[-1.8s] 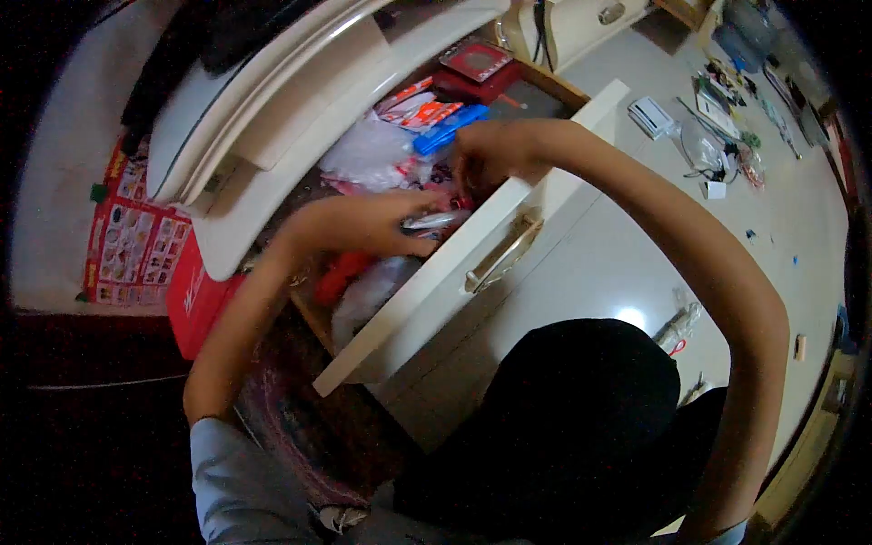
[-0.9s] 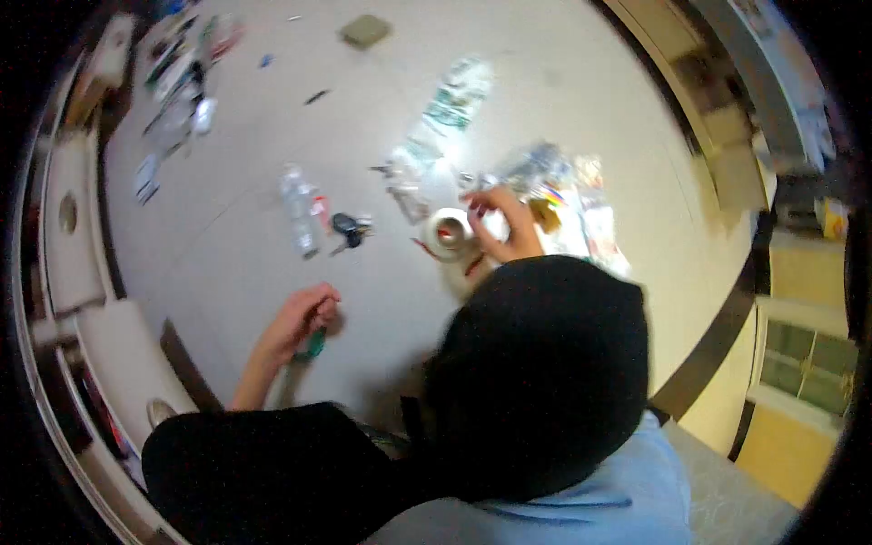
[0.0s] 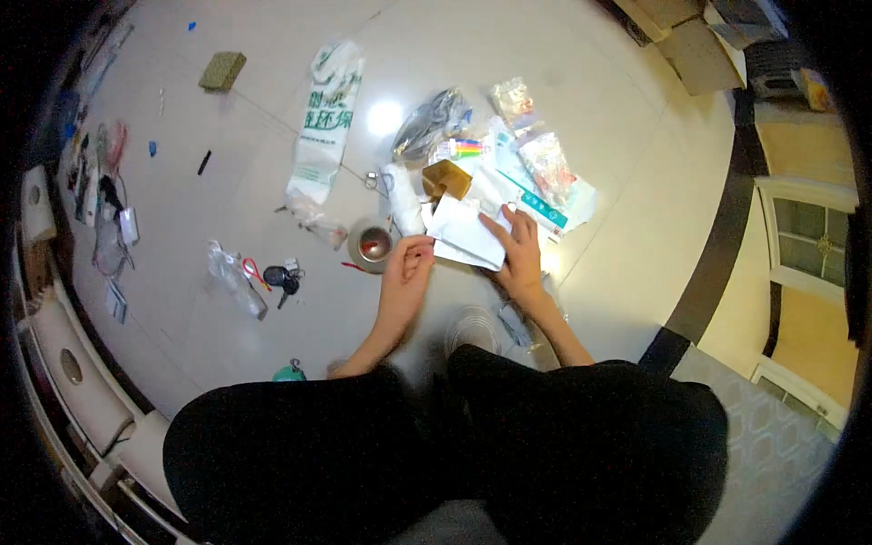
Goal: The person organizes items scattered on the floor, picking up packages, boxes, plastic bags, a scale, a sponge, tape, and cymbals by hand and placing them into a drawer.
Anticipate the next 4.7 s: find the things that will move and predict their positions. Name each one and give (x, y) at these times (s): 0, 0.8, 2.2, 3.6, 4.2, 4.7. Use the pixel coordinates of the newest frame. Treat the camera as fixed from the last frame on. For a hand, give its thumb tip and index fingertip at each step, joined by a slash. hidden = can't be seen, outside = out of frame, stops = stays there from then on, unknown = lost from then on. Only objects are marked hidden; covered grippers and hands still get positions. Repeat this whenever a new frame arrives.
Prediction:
white folded papers: (466, 233) (431, 287) (411, 266) (466, 226) (463, 232) (461, 235)
small gold box: (446, 180) (382, 292) (376, 306) (415, 259) (415, 264) (417, 269)
flat clear plastic pouch: (519, 324) (539, 300) (439, 305) (490, 258) (491, 270) (491, 277)
white printed leaflet: hidden (507, 230) (500, 229) (473, 281) (471, 289) (470, 290)
clear bag with pink contents: (541, 157) (541, 157) (541, 157) (534, 180) (546, 235) (538, 231)
left hand: (432, 258)/(433, 241) (420, 292)/(407, 281) (422, 301)/(416, 296) (469, 261)/(467, 263) (467, 266)/(464, 264) (469, 271)/(465, 266)
right hand: (496, 257)/(489, 215) (550, 297)/(573, 268) (491, 248)/(510, 208) (529, 205)/(545, 170) (592, 238)/(606, 211) (568, 216)/(576, 207)

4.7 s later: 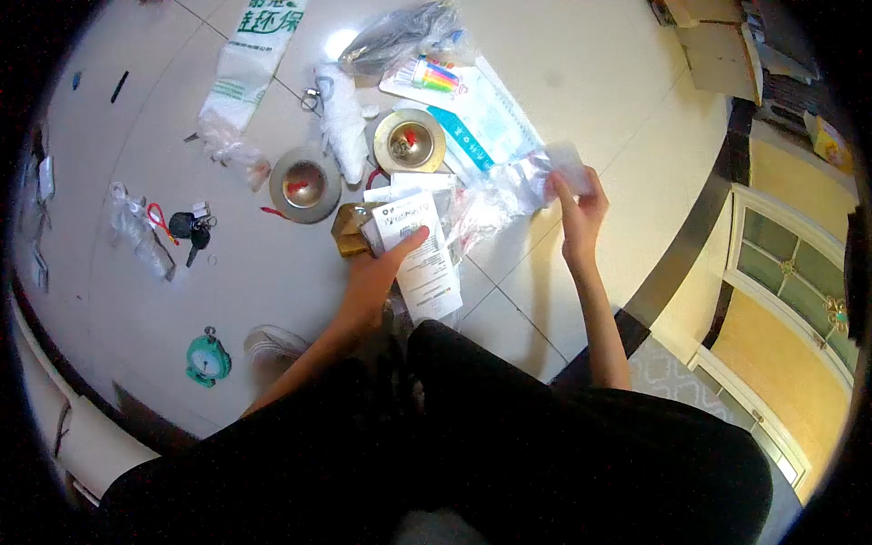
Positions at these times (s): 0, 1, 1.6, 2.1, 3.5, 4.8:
white folded papers: (416, 187) (397, 196) (412, 197) (423, 198) hidden hidden
small gold box: (353, 229) (343, 242) (344, 234) (343, 231) (325, 250) hidden
white printed leaflet: (418, 256) (411, 262) (381, 226) hidden hidden hidden
clear bag with pink contents: (511, 193) (520, 228) (409, 278) (407, 258) (343, 253) (199, 305)
white and teal flat package: (484, 129) (484, 129) (484, 129) (475, 148) (400, 255) (247, 254)
plastic bag with dark contents: (402, 37) (402, 37) (402, 37) (402, 37) (402, 37) (403, 63)
pack of colorful candles: (428, 79) (428, 79) (428, 79) (428, 79) (428, 79) (391, 90)
left hand: (422, 237)/(415, 227) (408, 246)/(407, 237) (410, 273)/(407, 230) (399, 252)/(400, 237) (391, 263)/(387, 238) (231, 278)/(238, 258)
right hand: (551, 182)/(562, 172) (552, 210)/(552, 181) (402, 259)/(379, 217) (462, 160)/(509, 134) (419, 266)/(431, 221) (409, 89)/(430, 41)

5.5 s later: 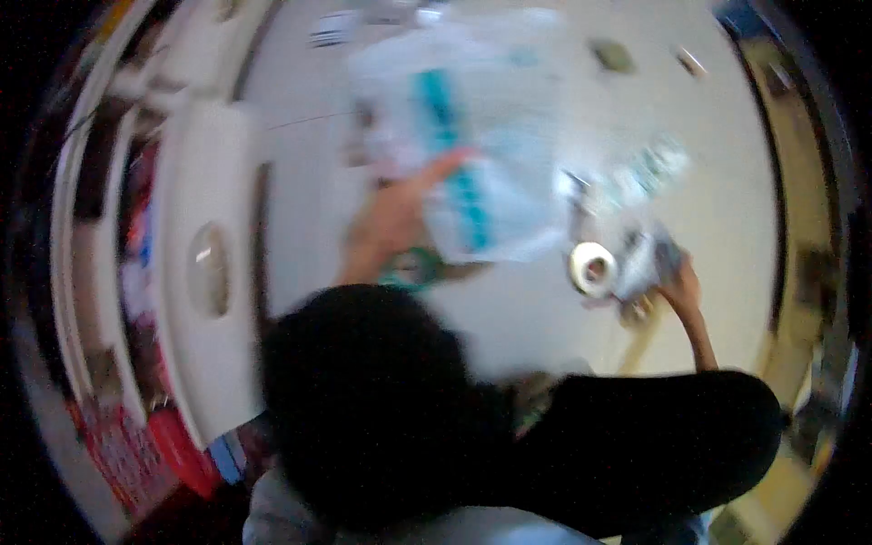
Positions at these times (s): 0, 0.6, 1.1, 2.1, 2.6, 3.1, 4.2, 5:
white and teal flat package: (470, 136) (222, 95) (156, 299) (144, 246) (142, 239) (150, 226) stops
plastic bag with dark contents: (657, 259) (741, 130) (158, 170) (157, 159) (157, 159) hidden hidden hidden
rolled clear plastic bag: (538, 179) (538, 179) (538, 179) (538, 179) (538, 179) (538, 179) (536, 241) (483, 215)
small beige plastic bag: (633, 235) (633, 235) (633, 235) (633, 235) (633, 235) (633, 235) (633, 235) (475, 182)
left hand: (454, 175)/(449, 155) (221, 197)/(238, 143) (132, 318)/(144, 306) (133, 247)/(140, 240) (131, 308)/(138, 289) (360, 189)/(354, 237) (551, 232)/(545, 223) (494, 196)/(481, 189)
right hand: (650, 285)/(672, 249) (733, 93)/(681, 78) (164, 198)/(154, 156) (171, 266)/(150, 244) (160, 246)/(140, 227) (653, 224)/(652, 222) (583, 267)/(592, 251) (545, 175)/(556, 156)

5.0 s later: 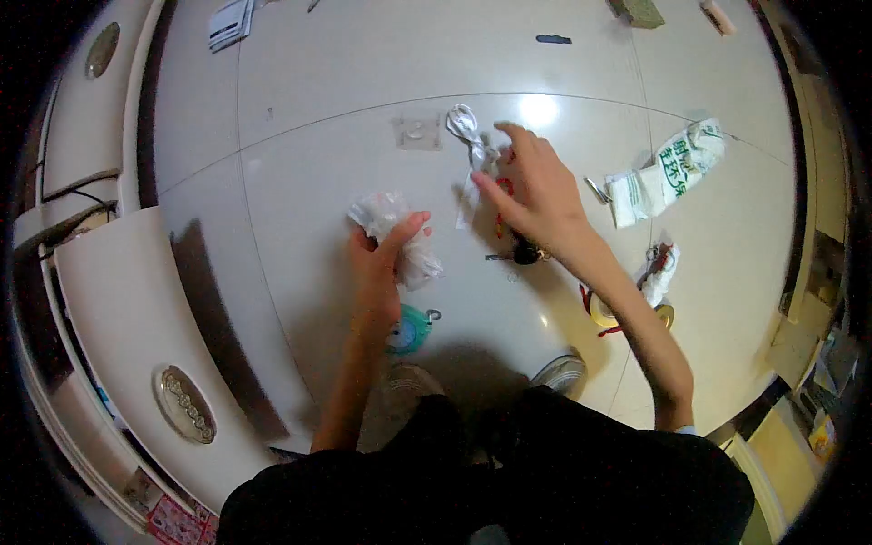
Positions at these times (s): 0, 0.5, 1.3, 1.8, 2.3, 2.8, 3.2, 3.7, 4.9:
rolled clear plastic bag: (406, 252) (451, 273) (531, 322) (581, 295) (568, 302) (618, 301) (625, 256) (618, 248) (406, 389)
small beige plastic bag: (380, 217) (418, 236) (505, 291) hidden hidden hidden hidden hidden (405, 372)
coiled white cable: (467, 132) (488, 180) (522, 274) (571, 241) (556, 256) (606, 243) (613, 207) (589, 191) hidden
white plastic bag with green print: (668, 170) (668, 170) (655, 165) (622, 193) (637, 180) (653, 192) (653, 186) (661, 192) (482, 356)
left hand: (414, 225)/(400, 207) (452, 236)/(452, 201) (549, 333)/(547, 282) (573, 320)/(581, 267) (556, 320)/(564, 278) (598, 313)/(620, 264) (605, 272)/(624, 224) (616, 267)/(611, 205) (433, 403)/(409, 368)
right hand: (484, 172)/(497, 136) (468, 246)/(458, 216) (668, 161)/(671, 160) (634, 198)/(662, 143) (686, 113)/(680, 112) (714, 134)/(711, 126) (708, 149)/(703, 142) (677, 179)/(668, 173) (489, 391)/(481, 373)

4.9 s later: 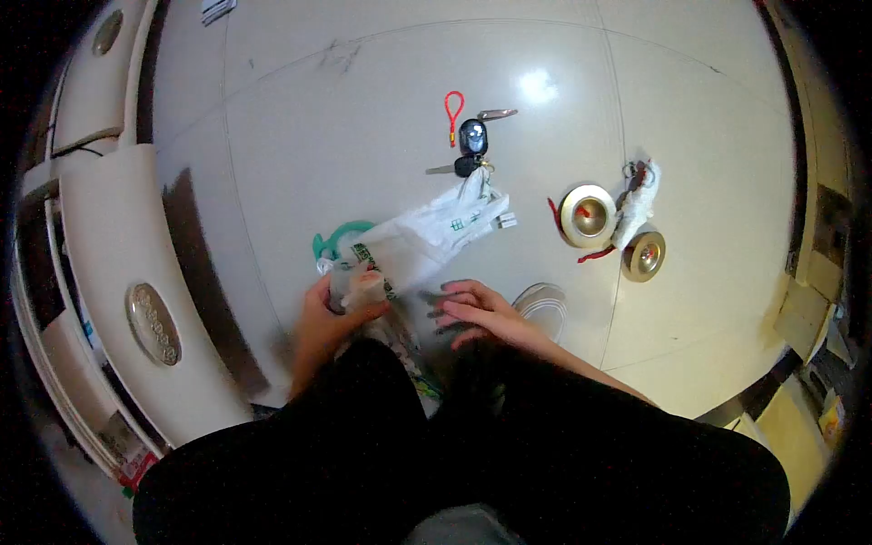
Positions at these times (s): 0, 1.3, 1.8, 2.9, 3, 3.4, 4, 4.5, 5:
rolled clear plastic bag: (354, 289) (364, 311) (252, 254) (109, 331) (111, 328) (112, 350) (107, 362) (104, 372) (104, 372)
small beige plastic bag: (364, 287) (354, 302) hidden hidden hidden (96, 359) hidden hidden hidden
white plastic bag with green print: (422, 238) (376, 252) (234, 300) (100, 300) (92, 276) (89, 280) (69, 300) stops
green hanging scale: (341, 241) (341, 241) (341, 241) (341, 241) (341, 241) (341, 241) (341, 241) (348, 263) (363, 273)
left hand: (384, 310)/(364, 277) (367, 326)/(354, 281) (248, 281)/(255, 250) (105, 349)/(89, 343) (106, 345)/(89, 339) (108, 361)/(80, 356) (121, 368)/(99, 341) (161, 367)/(166, 323) (340, 273)/(347, 269)
right hand: (449, 306)/(444, 293) (409, 226)/(402, 218) (255, 282)/(224, 226) (90, 289)/(90, 276) (88, 273)/(82, 246) (79, 272)/(67, 258) unknown

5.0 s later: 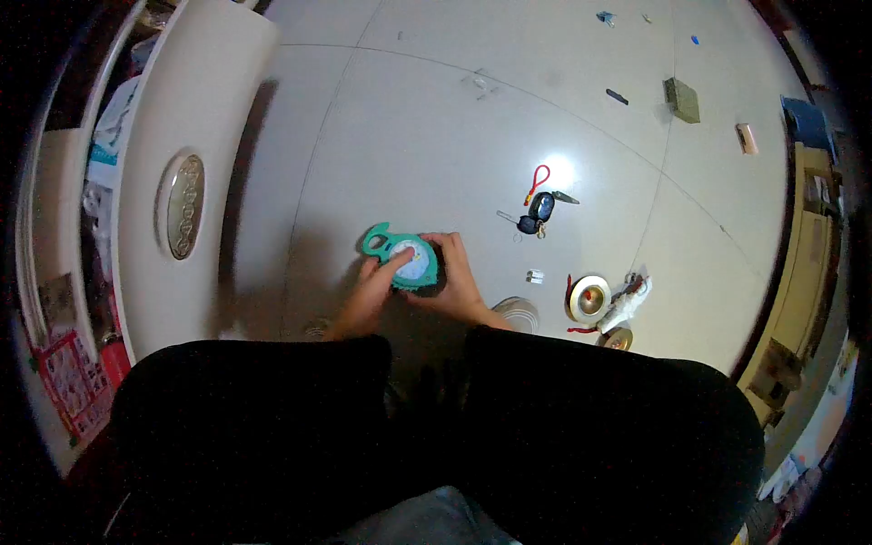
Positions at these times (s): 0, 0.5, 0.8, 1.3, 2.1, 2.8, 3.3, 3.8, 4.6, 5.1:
green hanging scale: (405, 259) (379, 252) (353, 248) (283, 236) hidden (90, 213) (77, 226) (77, 226) hidden hidden
keys with black fob: (537, 213) (537, 212) (530, 209) (491, 198) hidden hidden hidden hidden hidden hidden
metal nail clipper: (565, 198) (565, 198) (565, 198) (565, 198) (565, 198) (565, 198) (565, 198) (565, 198) (530, 168) (450, 223)
left hand: (409, 251)/(400, 250) (386, 248)/(377, 241) (355, 247)/(349, 234) (265, 235)/(267, 221) unknown
right hand: (409, 286)/(425, 238) (525, 222)/(563, 199) (512, 221)/(539, 187) (494, 214)/(494, 169) unknown

